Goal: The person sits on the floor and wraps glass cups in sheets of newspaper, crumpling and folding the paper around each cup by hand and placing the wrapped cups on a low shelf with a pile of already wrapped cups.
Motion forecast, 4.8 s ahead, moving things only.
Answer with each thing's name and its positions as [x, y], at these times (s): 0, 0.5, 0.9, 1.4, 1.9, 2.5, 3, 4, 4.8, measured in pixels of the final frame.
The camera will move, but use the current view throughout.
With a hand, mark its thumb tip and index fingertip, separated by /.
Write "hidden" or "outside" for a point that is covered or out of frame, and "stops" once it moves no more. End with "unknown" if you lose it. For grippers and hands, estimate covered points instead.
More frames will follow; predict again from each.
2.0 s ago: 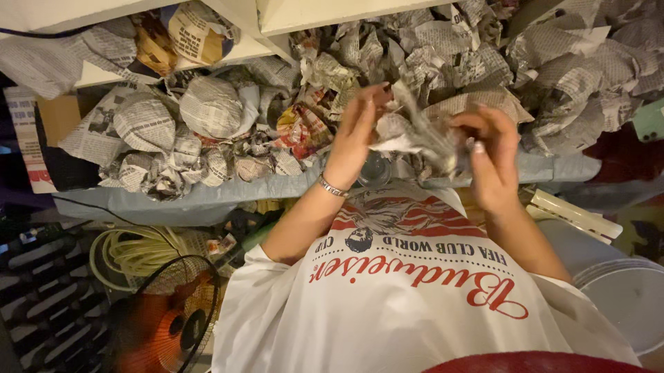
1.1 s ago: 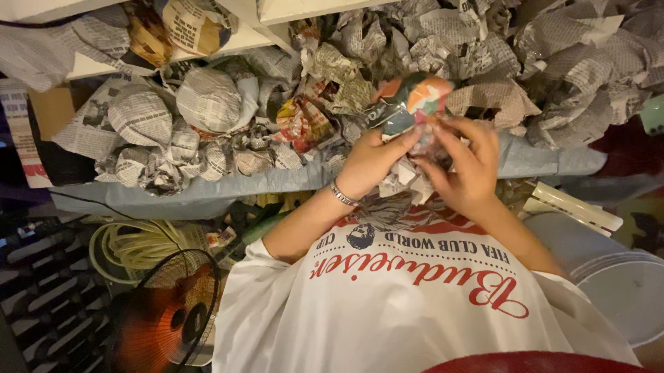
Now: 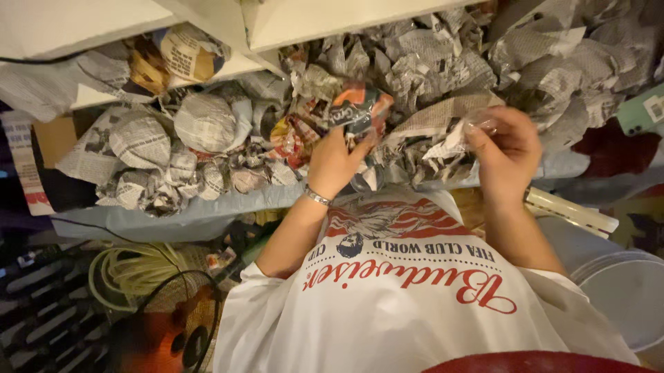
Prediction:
colorful printed newspaper sheet: [360, 119] [376, 131] [377, 133] [376, 114] [365, 119] [399, 128] [400, 132] [397, 125] [393, 160]
small torn newspaper scrap: [454, 141] outside hidden hidden hidden hidden hidden hidden hidden
left hand: [371, 139]/[349, 130] [369, 133]/[369, 131] [360, 130]/[364, 131] [386, 137]/[381, 138] [382, 145]/[382, 141] [366, 149]/[379, 118] [369, 150]/[378, 121] [351, 130]/[355, 127] [356, 149]/[364, 146]
right hand: [472, 131]/[491, 114] outside outside [392, 145]/[403, 97] [396, 165]/[399, 154] [426, 161]/[419, 157] [413, 146]/[422, 115] [427, 126]/[444, 90] [450, 115]/[447, 106]

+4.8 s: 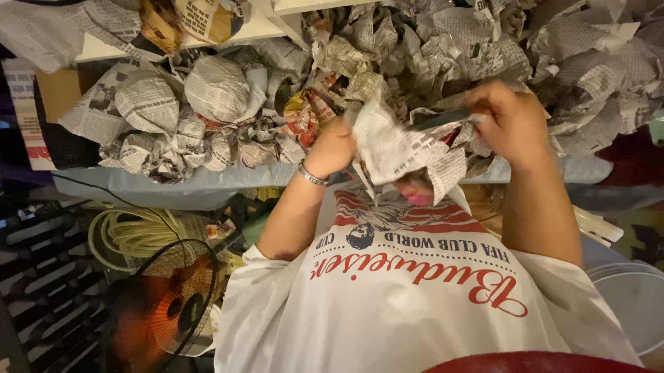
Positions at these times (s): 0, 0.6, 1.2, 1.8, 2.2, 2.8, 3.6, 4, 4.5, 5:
colorful printed newspaper sheet: [410, 150] [415, 125] [489, 52] hidden hidden hidden [561, 78] stops
black-and-white newspaper sheet: hidden hidden hidden hidden hidden [419, 42] [401, 47] [384, 61] [383, 94] [410, 80]
left hand: [371, 135]/[380, 132] [409, 130]/[402, 106] [390, 49]/outside [421, 89]/[409, 45] outside outside [383, 79]/[383, 60] [377, 101]/[371, 71] [388, 114]/[385, 114] [422, 137]/[436, 106]
right hand: [476, 108]/[474, 98] [444, 115]/[447, 101] [485, 65]/[488, 45] [400, 49]/[400, 20] [420, 77]/[419, 60] [440, 45]/[449, 15] [391, 104]/[435, 24] [411, 97]/[436, 49] [416, 107]/[423, 103] [445, 93]/[438, 90]

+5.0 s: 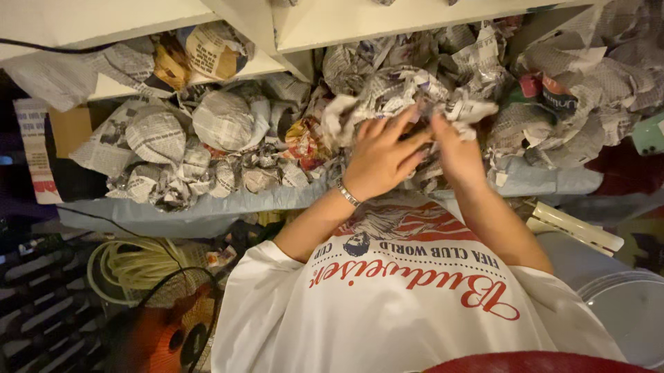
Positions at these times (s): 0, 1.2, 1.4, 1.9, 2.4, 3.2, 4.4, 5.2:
black-and-white newspaper sheet: [405, 104] [474, 103] [464, 113] [435, 142] [420, 146] [418, 140] [527, 142] [476, 143]
left hand: [420, 156]/[431, 127] [360, 107]/[334, 77] [428, 177]/[440, 115] [402, 121]/[400, 118] [356, 100]/[360, 108] [362, 112]/[356, 121] [352, 31]/[343, 30] [340, 74]/[341, 72]
right hand: [439, 115]/[432, 111] [509, 105]/[530, 96] [457, 132]/[477, 116] [470, 135]/[479, 105] [487, 130]/[476, 108] [465, 130]/[475, 123] [603, 161]/[608, 155] [536, 147]/[539, 156]

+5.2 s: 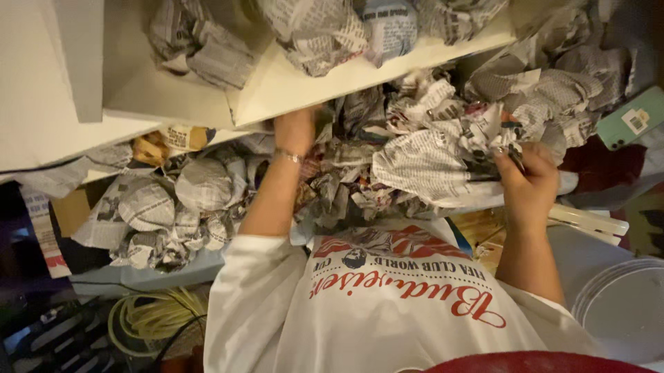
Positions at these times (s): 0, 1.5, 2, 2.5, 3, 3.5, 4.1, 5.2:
black-and-white newspaper sheet: [444, 161] [402, 153] [409, 201] [383, 187] [390, 193] [402, 198] [393, 198] [407, 194]
yellow cup with white interior: hidden [432, 166] [415, 208] [402, 184] [397, 203] hidden hidden hidden
left hand: [309, 113]/[310, 111] [360, 214]/[318, 174] [405, 221]/[400, 174] [354, 176]/[353, 168] [371, 189]/[372, 156] [390, 203]/[385, 157] [381, 188]/[389, 178] [399, 206]/[394, 175]
right hand: [500, 157]/[504, 165] [459, 166]/[441, 153] [418, 178]/[401, 170] [408, 224]/[412, 169] [404, 208]/[413, 174] [422, 194]/[415, 187] [413, 177]/[434, 164] [417, 188]/[421, 175]

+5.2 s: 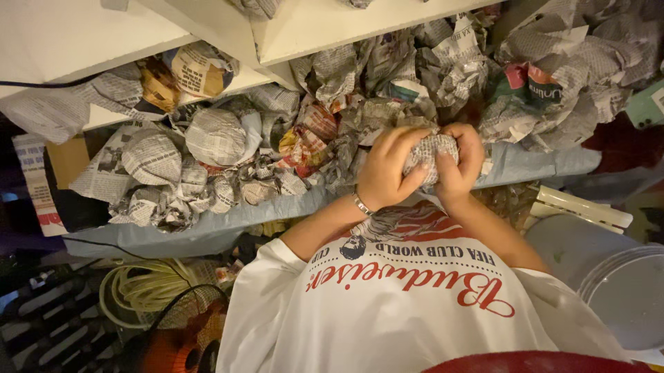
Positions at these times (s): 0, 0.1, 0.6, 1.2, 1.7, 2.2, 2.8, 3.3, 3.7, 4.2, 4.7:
black-and-white newspaper sheet: [432, 155] [429, 157] [421, 149] [428, 143] [414, 129] [420, 153] [425, 167] [462, 162] [486, 150] [515, 158] [511, 162]
left hand: [425, 165]/[422, 132] [423, 162]/[417, 142] [394, 137]/[395, 148] [401, 125]/[409, 115] [381, 116]/[392, 112] [400, 134]/[407, 134] [410, 145]/[411, 146] [451, 159]/[455, 121] [451, 145]/[473, 114] [459, 129]/[488, 127] [459, 136]/[470, 131]
right hand: [442, 152]/[446, 139] [440, 153]/[444, 140] [457, 126]/[444, 120] [459, 121]/[437, 123] [415, 137]/[436, 117] [444, 130]/[436, 129] [447, 141]/[441, 148] [444, 171]/[454, 140] [504, 118]/[472, 106] [477, 198]/[546, 127] [472, 194]/[525, 143]

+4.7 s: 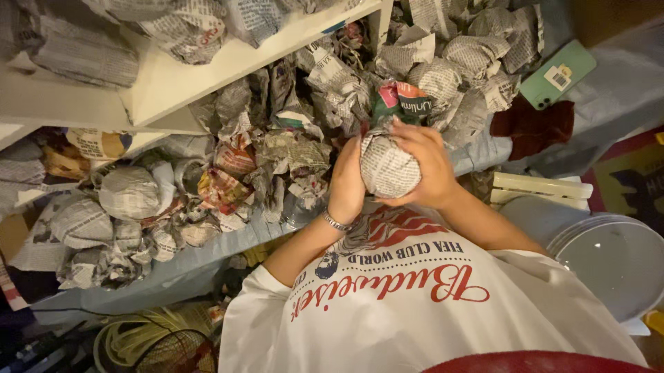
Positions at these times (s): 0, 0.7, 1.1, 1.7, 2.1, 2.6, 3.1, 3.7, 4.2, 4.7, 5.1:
black-and-white newspaper sheet: [390, 164] [400, 160] [397, 154] [441, 138] [541, 45] [482, 27] outside outside outside outside hidden
left hand: [354, 146]/[368, 138] [378, 166]/[358, 130] [408, 176]/[379, 126] [398, 179]/[377, 123] [318, 166]/[326, 155] [317, 167]/[289, 136] [320, 146]/[301, 120] [304, 65]/[288, 38] [254, 66]/[251, 63] [272, 116]/[269, 106] [272, 122]/[265, 108]
right hand: [380, 198]/[401, 144] [408, 181]/[418, 129] [414, 166]/[416, 131] [466, 142]/[469, 112] [537, 62]/[579, 32] [488, 46]/[540, 5] [484, 39]/outside [482, 105]/[500, 81] [480, 102]/[490, 83] [300, 101]/[289, 90] [314, 64]/[316, 60]

